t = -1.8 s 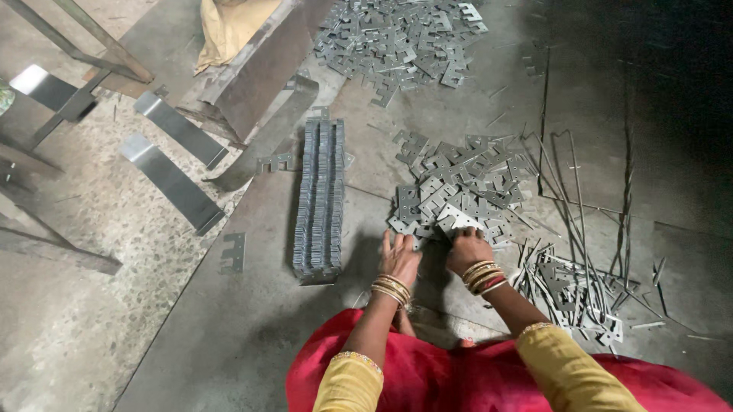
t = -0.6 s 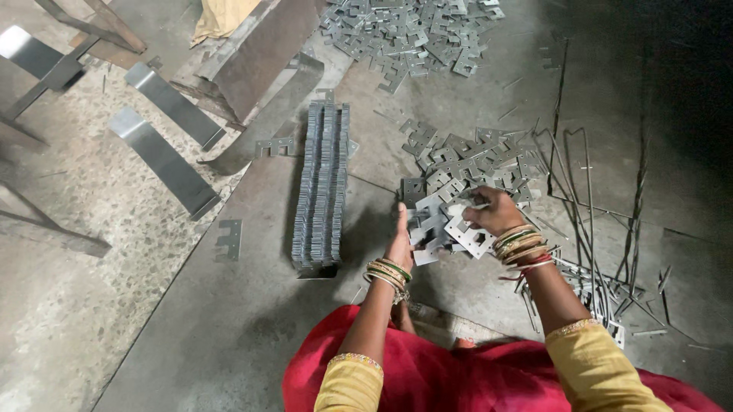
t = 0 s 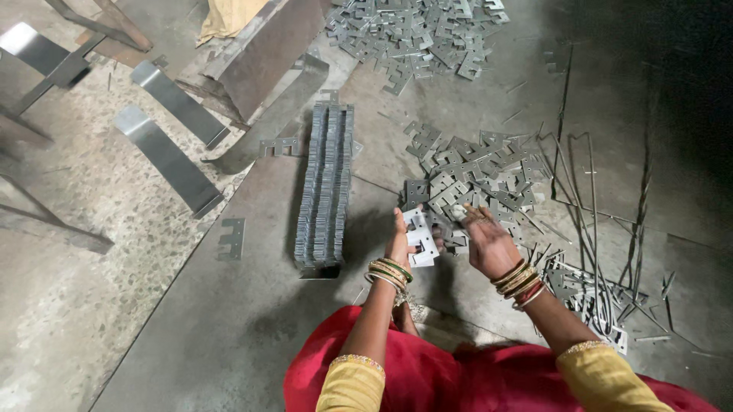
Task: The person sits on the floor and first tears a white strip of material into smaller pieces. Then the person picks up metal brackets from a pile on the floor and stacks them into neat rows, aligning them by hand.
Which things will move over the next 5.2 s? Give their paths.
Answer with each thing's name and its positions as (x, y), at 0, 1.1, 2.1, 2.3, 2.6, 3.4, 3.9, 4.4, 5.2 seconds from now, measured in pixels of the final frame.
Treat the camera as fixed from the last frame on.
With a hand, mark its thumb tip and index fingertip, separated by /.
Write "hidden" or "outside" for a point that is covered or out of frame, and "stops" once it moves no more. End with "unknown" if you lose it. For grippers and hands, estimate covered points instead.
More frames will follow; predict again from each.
stack of E-shaped metal brackets: (419, 238) (421, 244) (424, 244) (427, 245) (424, 245) (430, 248) (425, 244) (427, 246) (437, 253)
left hand: (393, 212)/(422, 211) (400, 212)/(430, 221) (402, 212)/(437, 227) (405, 211)/(437, 228) (408, 213)/(435, 229) (403, 212)/(439, 224) (435, 231)/(431, 225) (434, 227)/(429, 224) (423, 217)/(449, 238)
right hand: (478, 236)/(465, 216) (473, 220)/(466, 200) (477, 251)/(477, 225) (482, 258)/(486, 231) (482, 267)/(486, 238) (475, 224)/(499, 218) (543, 251)/(554, 248) (538, 248)/(537, 235) (513, 240)/(525, 226)

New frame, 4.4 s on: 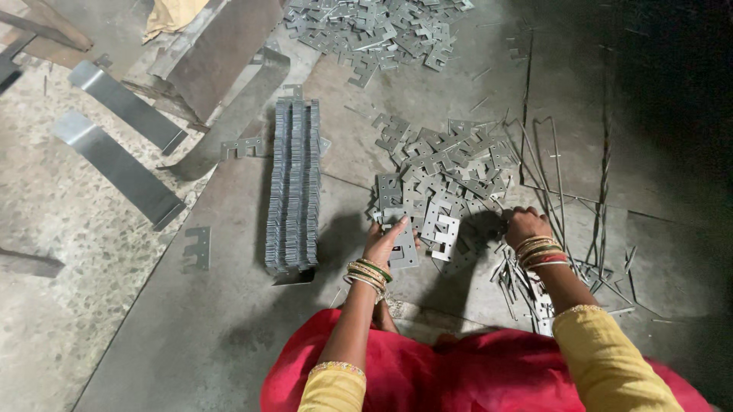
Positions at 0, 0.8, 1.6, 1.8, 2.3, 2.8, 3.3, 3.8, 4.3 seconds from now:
left hand: (407, 221)/(402, 219) (396, 212)/(422, 231) (385, 208)/(420, 227) (382, 208)/(414, 223) (379, 205)/(412, 222) (389, 209)/(407, 225) (361, 208)/(405, 217) (361, 210)/(408, 219) (381, 210)/(403, 217)
right hand: (508, 234)/(507, 222) (484, 228)/(495, 213) (440, 238)/(467, 226) (451, 234)/(458, 224) (454, 264)/(434, 245) (465, 238)/(455, 226) (429, 216)/(445, 201) (434, 200)/(437, 180) (426, 198)/(440, 175)

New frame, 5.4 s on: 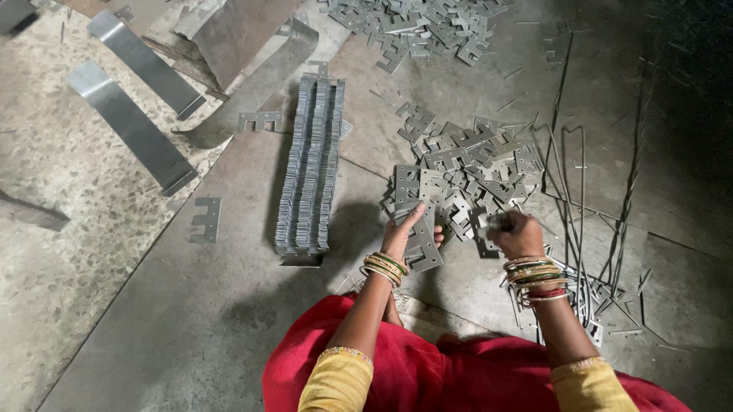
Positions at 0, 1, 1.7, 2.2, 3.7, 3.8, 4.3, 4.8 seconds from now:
stack of E-shaped metal brackets: (420, 239) (416, 235) (421, 241) (434, 248) (428, 241) (429, 241) (426, 238) (436, 250)
E-shaped metal bracket: hidden hidden hidden hidden hidden hidden (488, 240) (544, 266)
left hand: (418, 204)/(425, 208) (397, 201)/(427, 215) (425, 209)/(435, 219) (428, 221)/(432, 220) (435, 220)/(441, 220) (432, 220)/(440, 220) (431, 217)/(437, 217) (454, 244)/(451, 232)
right hand: (486, 233)/(493, 218) (479, 216)/(476, 198) (490, 221)/(485, 206) (505, 241)/(484, 215) (483, 275)/(488, 248) (481, 271)/(489, 248) (508, 244)/(503, 235) (554, 274)/(563, 260)

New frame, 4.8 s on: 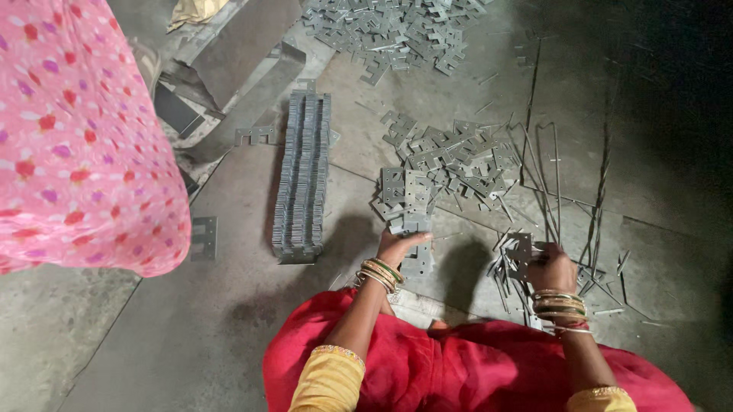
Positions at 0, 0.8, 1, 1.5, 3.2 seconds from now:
stack of E-shaped metal brackets: (413, 246) (440, 267) (439, 269) (437, 268) (418, 257)
left hand: (430, 238)/(427, 228) (409, 229)/(423, 246) (398, 235)/(426, 234) (399, 236)/(419, 231) (271, 259)/(265, 264)
right hand: (529, 261)/(536, 247) (447, 284)/(465, 249) (443, 286)/(464, 248) (446, 290)/(462, 253) (402, 270)/(409, 252)

